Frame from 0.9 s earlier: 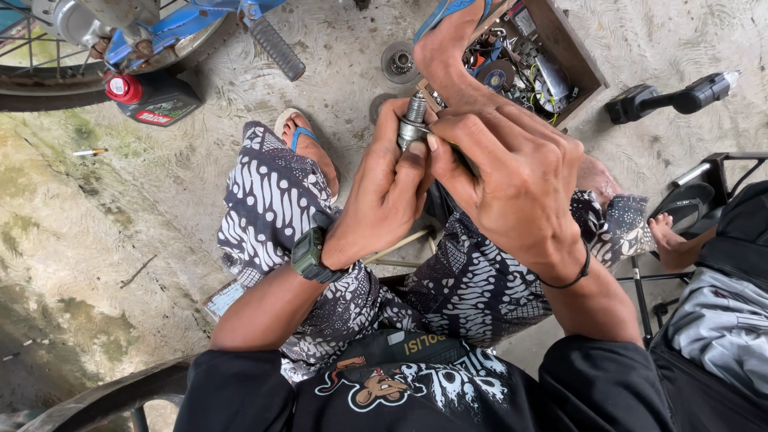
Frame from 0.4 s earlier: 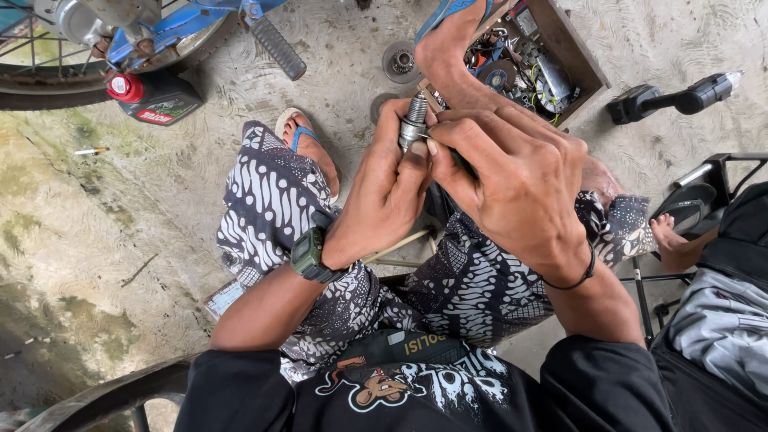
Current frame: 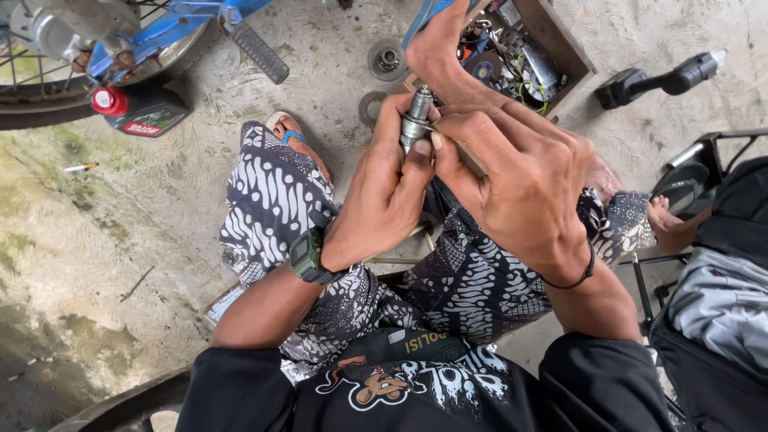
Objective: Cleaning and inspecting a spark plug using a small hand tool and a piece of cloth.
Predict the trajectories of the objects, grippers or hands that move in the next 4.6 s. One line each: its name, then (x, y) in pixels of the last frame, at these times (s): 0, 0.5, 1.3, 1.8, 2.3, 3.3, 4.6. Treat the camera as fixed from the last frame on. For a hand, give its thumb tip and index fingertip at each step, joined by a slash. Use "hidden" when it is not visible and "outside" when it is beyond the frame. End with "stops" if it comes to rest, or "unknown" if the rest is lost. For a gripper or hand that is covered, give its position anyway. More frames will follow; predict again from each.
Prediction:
metal spark plug: (416, 118) (436, 119) (427, 113) stops
small thin hand tool: (456, 145) (475, 145) (468, 144) stops
left hand: (424, 137)/(429, 111) (448, 139)/(450, 115) (438, 136)/(439, 104) (437, 141)/(436, 110) (439, 138)/(439, 107) (427, 136)/(433, 96) (432, 142)/(421, 88)
right hand: (438, 123)/(443, 136) (459, 123)/(466, 133) (447, 127)/(449, 130) (446, 131)/(449, 134) (450, 126)/(447, 130) (438, 129)/(442, 128) (452, 121)/(447, 127)

